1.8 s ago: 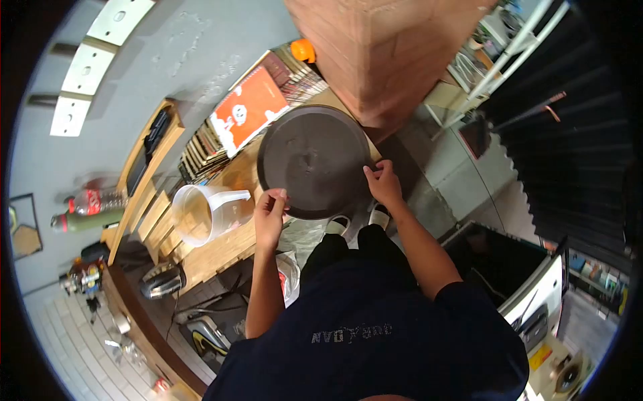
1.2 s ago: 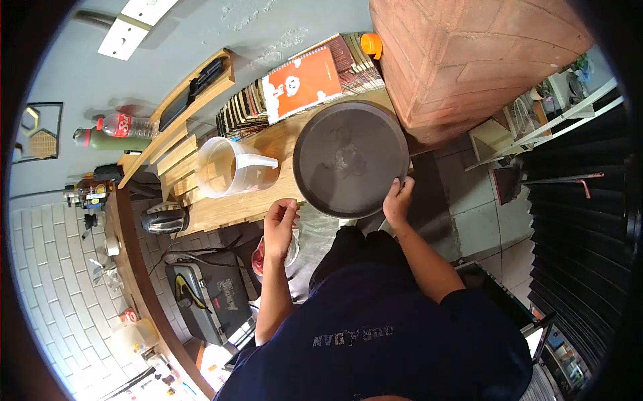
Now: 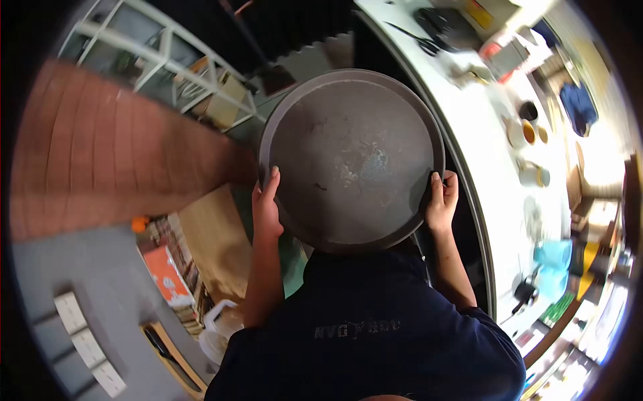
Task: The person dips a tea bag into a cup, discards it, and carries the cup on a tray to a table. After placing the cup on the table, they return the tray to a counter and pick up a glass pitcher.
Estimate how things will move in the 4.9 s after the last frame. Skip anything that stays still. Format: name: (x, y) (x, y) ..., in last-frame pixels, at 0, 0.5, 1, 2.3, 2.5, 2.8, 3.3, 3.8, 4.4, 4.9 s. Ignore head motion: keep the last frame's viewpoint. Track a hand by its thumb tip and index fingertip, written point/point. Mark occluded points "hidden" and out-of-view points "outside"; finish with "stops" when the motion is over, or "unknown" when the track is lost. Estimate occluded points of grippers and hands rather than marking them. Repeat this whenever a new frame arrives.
round dark brown serving tray: (352, 160) (471, 163) (475, 158) (477, 162) (475, 162) (476, 161) (480, 162) stops
white cup with gold handle: (535, 175) (535, 175) (535, 175) (535, 175) (536, 176) (537, 178) (542, 176) (494, 154) (484, 155) (478, 155)
left hand: (274, 171)/(279, 164) (405, 120)/(399, 127) (423, 113)/(413, 122) (434, 115)/(423, 123) (431, 115)/(420, 122) (433, 116)/(422, 122) (436, 115)/(425, 123) (436, 116)/(425, 122) (439, 117)/(427, 123) (439, 117)/(434, 125)
right hand: (435, 171)/(436, 174) (504, 200)/(503, 199) (504, 200)/(503, 204) (526, 162)/(528, 164) (530, 156)/(528, 156) (534, 163)/(529, 161) (541, 178)/(534, 176) (502, 169)/(494, 173) (489, 172)/(483, 174) (521, 173)/(526, 176)

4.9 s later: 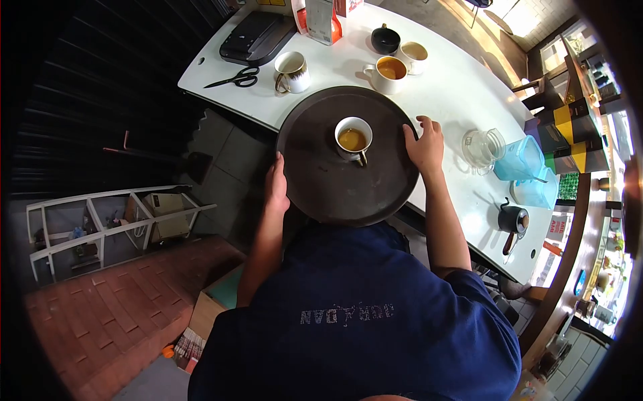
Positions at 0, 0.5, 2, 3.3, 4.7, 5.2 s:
round dark brown serving tray: (348, 155) (347, 157) (178, 194) (137, 82) (176, 19) (194, 6)
white cup with gold handle: (353, 138) (351, 139) (162, 190) (132, 73) (176, 11) outside
left hand: (279, 150)/(290, 151) (279, 155)/(284, 156) (142, 223)/(153, 220) (117, 86)/(123, 89) (176, 2)/(181, 3) outside
right hand: (407, 121)/(419, 116) (400, 119)/(411, 120) (201, 157)/(204, 151) (157, 64)/(166, 64) (178, 30)/(186, 30) (189, 21)/(200, 20)

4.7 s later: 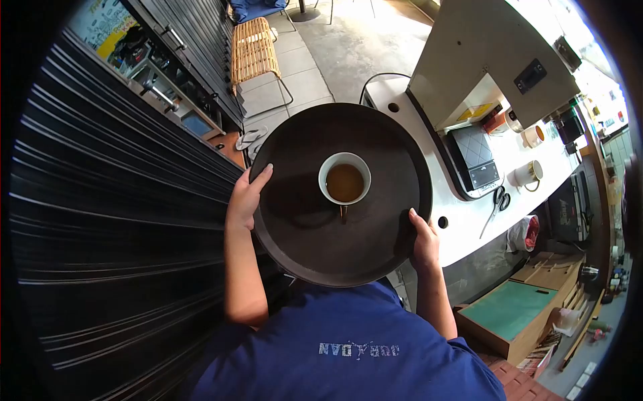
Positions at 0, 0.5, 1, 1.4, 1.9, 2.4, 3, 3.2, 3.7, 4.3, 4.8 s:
round dark brown serving tray: (341, 194) (348, 154) (324, 113) (324, 95) (306, 45) (297, 25) outside outside outside outside outside
white cup with gold handle: (345, 179) (348, 135) (328, 96) (324, 73) (308, 31) (298, 12) outside outside outside outside outside
left hand: (270, 163)/(274, 161) (287, 109)/(289, 111) (280, 73)/(283, 81) (279, 66)/(283, 71) (275, 22)/(280, 29) (267, 10)/(272, 16) outside outside outside outside outside
right hand: (414, 208)/(409, 201) (410, 183)/(409, 174) (381, 143)/(385, 138) (378, 108)/(381, 106) (347, 61)/(354, 62) (335, 30)/(340, 34) outside/(356, 1) outside outside outside outside

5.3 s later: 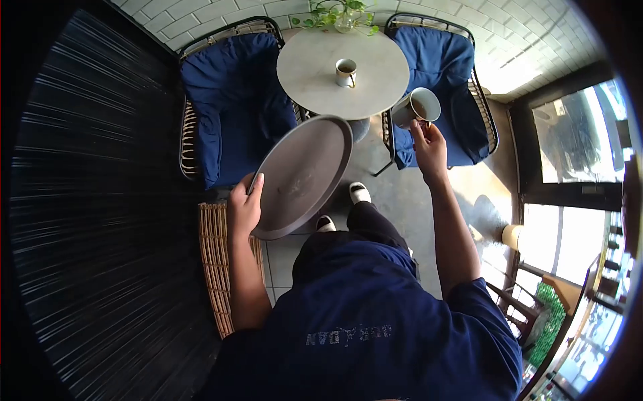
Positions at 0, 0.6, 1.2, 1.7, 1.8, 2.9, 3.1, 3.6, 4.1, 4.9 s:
round dark brown serving tray: (300, 176) (316, 135) (323, 133) (324, 139) (324, 140) (327, 188) (345, 208) (420, 274) (498, 282) (549, 281)
white cup with gold handle: (418, 108) (384, 65) (379, 62) stops
white cup with gold handle: (346, 72) (346, 72) (346, 72) (346, 72) (346, 72) (340, 87) (370, 109) (497, 224) (545, 279) (557, 279)
left hand: (259, 170)/(262, 178) (279, 144)/(277, 144) (299, 147)/(296, 144) (298, 151)/(294, 148) (296, 151)/(292, 148) (304, 203)/(298, 201) (321, 220)/(315, 215) (408, 269)/(403, 261) (501, 273)/(499, 265) (549, 275)/(550, 273)
right hand: (412, 119)/(411, 127) (377, 71)/(386, 81) (372, 68)/(381, 78) (373, 78)/(387, 78) (368, 82)/(377, 82) (341, 100)/(360, 103) (371, 123)/(390, 128) (485, 233)/(491, 241) (533, 282)/(533, 288) (552, 282)/(546, 288)

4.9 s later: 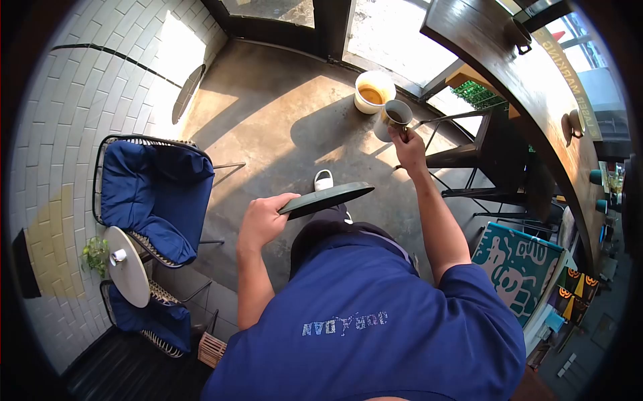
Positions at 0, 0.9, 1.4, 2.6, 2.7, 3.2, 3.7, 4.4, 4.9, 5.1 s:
round dark brown serving tray: (323, 199) (335, 133) (346, 120) (302, 137) (296, 141) (232, 189) (195, 238) (167, 268) (220, 332) (259, 368)
white cup with gold handle: (394, 119) (386, 72) (389, 55) (352, 72) (336, 75) (216, 177) (173, 240) (162, 269) (210, 334) (250, 366)
left hand: (297, 210)/(304, 196) (306, 150)/(307, 135) (323, 138)/(320, 127) (266, 150)/(269, 153) (256, 161)/(261, 164) (209, 248)/(215, 232) (193, 295)/(193, 277) (204, 323)/(200, 310) (269, 365)/(261, 353) (307, 389)/(298, 378)
right hand: (395, 130)/(402, 144) (398, 62)/(400, 72) (404, 50)/(403, 57) (356, 81)/(366, 82) (342, 86)/(354, 87) (228, 187)/(236, 175) (174, 236)/(168, 217) (127, 220)/(127, 223) unknown

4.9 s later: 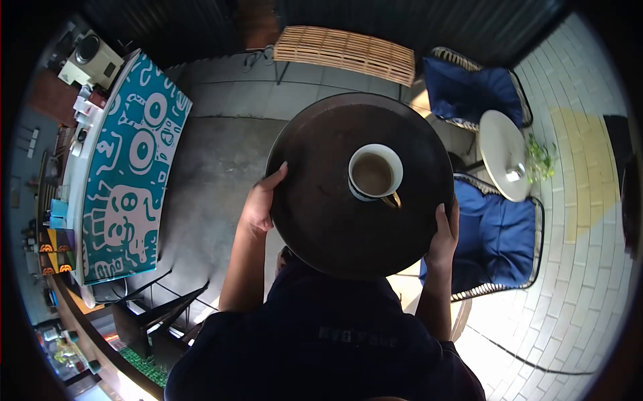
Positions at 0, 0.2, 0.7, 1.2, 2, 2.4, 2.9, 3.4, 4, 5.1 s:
round dark brown serving tray: (360, 185) (297, 138) (231, 66) (209, 21) (175, 9) (171, 0) (155, 9) (137, 20) (130, 24) (106, 46)
white cup with gold handle: (375, 172) (310, 126) (234, 59) (209, 17) (177, 7) outside (155, 8) (138, 20) (129, 25) (105, 47)
left hand: (280, 160)/(300, 163) (228, 127)/(247, 129) (180, 83)/(193, 85) (169, 46)/(177, 48) (150, 26)/(153, 29) (150, 16)/(153, 19) (138, 25)/(141, 27) (123, 36)/(127, 37) (118, 37)/(120, 39) (97, 59)/(99, 60)

